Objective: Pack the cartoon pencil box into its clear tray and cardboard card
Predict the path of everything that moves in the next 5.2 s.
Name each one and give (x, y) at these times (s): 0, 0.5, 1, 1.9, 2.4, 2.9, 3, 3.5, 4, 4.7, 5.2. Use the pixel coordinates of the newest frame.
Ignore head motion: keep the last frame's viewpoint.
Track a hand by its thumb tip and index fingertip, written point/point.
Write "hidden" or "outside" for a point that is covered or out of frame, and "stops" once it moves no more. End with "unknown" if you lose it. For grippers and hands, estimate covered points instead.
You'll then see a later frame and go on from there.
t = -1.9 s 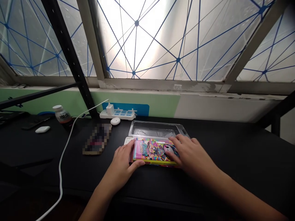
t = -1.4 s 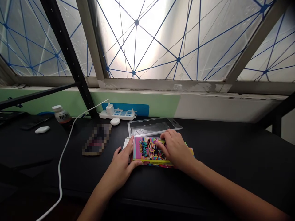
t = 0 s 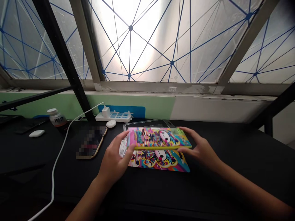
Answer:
green cartoon pencil box: (158, 138) (148, 128) (145, 130) (147, 132) (145, 131) (143, 136) (143, 136) (143, 136) (144, 135) (151, 139) (154, 141)
clear plastic tray: (150, 125) (150, 125) (150, 125) (148, 130) (144, 129) (145, 132) (146, 132) (147, 132) (147, 132) (153, 133) (154, 135)
printed cardboard backing card: (154, 158) (154, 158) (154, 158) (153, 158) (158, 176) (194, 146) (193, 146) (199, 146) (197, 144) (192, 148) (194, 148)
left hand: (133, 143)/(130, 131) (135, 130)/(133, 127) (136, 130)/(133, 128) (147, 130)/(143, 123) (143, 130)/(139, 123) (143, 133)/(142, 126) (143, 133)/(142, 126) (143, 133)/(143, 126) (144, 133)/(143, 126) (155, 136)/(154, 130) (131, 117)/(136, 118)
right hand: (176, 146)/(178, 128) (161, 128)/(160, 120) (158, 133)/(158, 127) (149, 169)/(145, 147) (152, 155)/(157, 155) (181, 132)/(189, 138) (180, 131)/(185, 136) (175, 131)/(178, 133) (176, 130)/(180, 133) (170, 132)/(174, 136) (177, 139)/(176, 135)

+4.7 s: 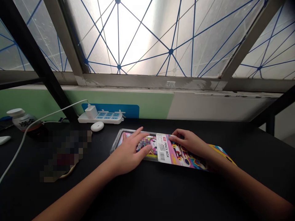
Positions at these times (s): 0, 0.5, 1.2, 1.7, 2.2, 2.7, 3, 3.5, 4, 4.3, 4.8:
green cartoon pencil box: (146, 145) (150, 147) hidden hidden hidden (148, 142) (146, 146) (147, 145) (156, 145) (155, 140) (154, 145)
clear plastic tray: (147, 147) (150, 149) hidden hidden hidden (149, 141) (147, 147) (147, 146) (157, 146) (156, 141) (153, 146)
printed cardboard backing card: (193, 153) (195, 154) (156, 146) (159, 147) (157, 143) (149, 147) (146, 160) (146, 157) (157, 140) (156, 132) (154, 138)
left hand: (150, 145)/(149, 135) (120, 120)/(126, 119) (122, 121)/(128, 120) (126, 130)/(124, 121) (123, 121)/(127, 124) (128, 139)/(135, 132) (127, 159)/(135, 136) (136, 160)/(137, 134) (147, 159)/(147, 128) (142, 141)/(138, 122) (139, 151)/(140, 140)
right hand: (169, 137)/(173, 141) (177, 146)/(176, 140) (131, 139)/(136, 131) (175, 140)/(176, 138) (176, 139)/(182, 133) (179, 148)/(190, 151) (177, 157)/(180, 159) (171, 145)/(171, 142) (172, 141)/(174, 130) (174, 143)/(178, 126) (172, 147)/(167, 140)

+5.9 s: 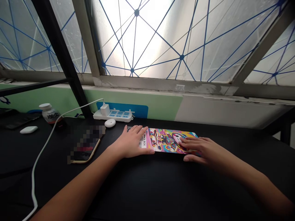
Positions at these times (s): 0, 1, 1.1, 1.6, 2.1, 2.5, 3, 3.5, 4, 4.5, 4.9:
green cartoon pencil box: hidden (152, 141) (151, 140) (147, 138) (147, 133) (150, 135) (153, 136) (152, 136) (153, 136) (152, 136) (161, 134)
clear plastic tray: hidden (160, 148) (157, 145) (143, 143) (142, 139) (148, 139) (157, 137) stops
printed cardboard backing card: (166, 141) (196, 146) (195, 145) (199, 148) (192, 135) (158, 173) (158, 164) (158, 167) stops
left hand: (155, 153)/(149, 128) (155, 145)/(151, 132) (155, 145)/(152, 133) (146, 139)/(144, 133) (144, 134)/(141, 128) (147, 135)/(145, 129) (148, 136)/(146, 130) (148, 137)/(145, 130) (148, 137)/(146, 129) (144, 137)/(141, 125) (145, 139)/(143, 128)
right hand: (182, 159)/(176, 146) (172, 156)/(168, 136) (167, 160)/(162, 137) (180, 150)/(169, 138) (198, 143)/(180, 131) (132, 199)/(126, 169) (134, 178)/(127, 161) (158, 138)/(157, 137) (161, 141)/(162, 132) (163, 142)/(166, 130) (175, 143)/(175, 134)

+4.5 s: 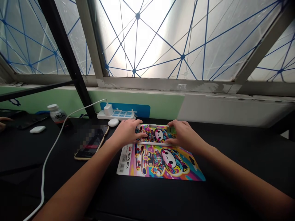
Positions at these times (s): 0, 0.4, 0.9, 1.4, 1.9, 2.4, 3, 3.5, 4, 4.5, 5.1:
green cartoon pencil box: (154, 134) (164, 131) (159, 169) (163, 172) (162, 168) (161, 160) (158, 159) (159, 157) (163, 166) (164, 164) (167, 132)
left hand: (147, 135)/(143, 123) (148, 136)/(146, 125) (136, 184)/(136, 154) (133, 183)/(122, 142) (133, 173)/(129, 153) (132, 166)/(131, 150) (131, 168)/(130, 145) (130, 165)/(131, 142) (132, 168)/(131, 149) (122, 161)/(130, 150) (145, 131)/(138, 117)
right hand: (166, 140)/(168, 129) (178, 140)/(177, 132) (188, 192)/(177, 170) (193, 153)/(187, 159) (203, 205)/(186, 162) (186, 157)/(187, 164) (156, 154)/(158, 150) (156, 149)/(158, 146) (196, 216)/(183, 184) (203, 180)/(197, 170) (191, 151)/(191, 130)

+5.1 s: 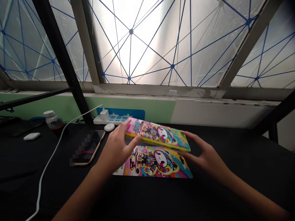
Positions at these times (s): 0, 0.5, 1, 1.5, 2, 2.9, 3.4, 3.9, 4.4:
green cartoon pencil box: (158, 135) (150, 134) (149, 132) (143, 133) (143, 134) (143, 139) (143, 142) (147, 148) (154, 145)
clear plastic tray: (149, 135) (149, 135) (151, 128) (145, 132) (146, 131) (146, 138) (146, 142) (151, 142) (156, 143)
printed cardboard backing card: (153, 162) (153, 162) (153, 162) (152, 166) (174, 157) (191, 148) (197, 148) (184, 152) (194, 151)
left hand: (137, 135)/(132, 121) (137, 130)/(135, 123) (143, 133)/(144, 125) (138, 133)/(138, 130) (140, 131)/(141, 131) unknown
right hand: (179, 151)/(180, 133) (163, 143)/(162, 135) (168, 144)/(162, 141) (160, 157)/(162, 154) (174, 142)/(182, 148) (181, 137)/(183, 139) (187, 137)/(189, 138) (173, 139)/(175, 143) (184, 147)/(180, 140)

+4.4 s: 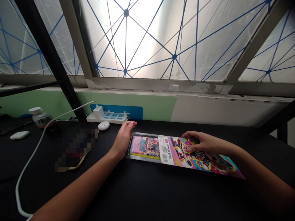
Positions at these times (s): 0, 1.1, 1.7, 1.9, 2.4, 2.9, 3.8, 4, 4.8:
green cartoon pencil box: (152, 148) hidden hidden hidden (153, 143) (154, 145) (158, 144) (156, 143) hidden
clear plastic tray: (153, 149) hidden hidden hidden (153, 143) (155, 146) (158, 146) (157, 144) hidden
printed cardboard backing card: (197, 155) (165, 151) (163, 150) (159, 144) (151, 150) (152, 155) (158, 135) (156, 134) (156, 144)
left hand: (131, 122)/(135, 123) (134, 132)/(131, 123) (138, 125)/(138, 126) (137, 123)/(139, 124) (139, 128)/(142, 130) (145, 155)/(145, 134) (153, 149)/(146, 130) (148, 141)/(142, 123) (152, 160)/(146, 140)
right hand: (187, 150)/(181, 141) (176, 142)/(175, 139) (175, 142)/(179, 138) (178, 141)/(184, 137) (176, 151)/(176, 154) (170, 161)/(171, 161) (173, 159)/(175, 134) (172, 158)/(176, 134) (170, 155)/(161, 145)

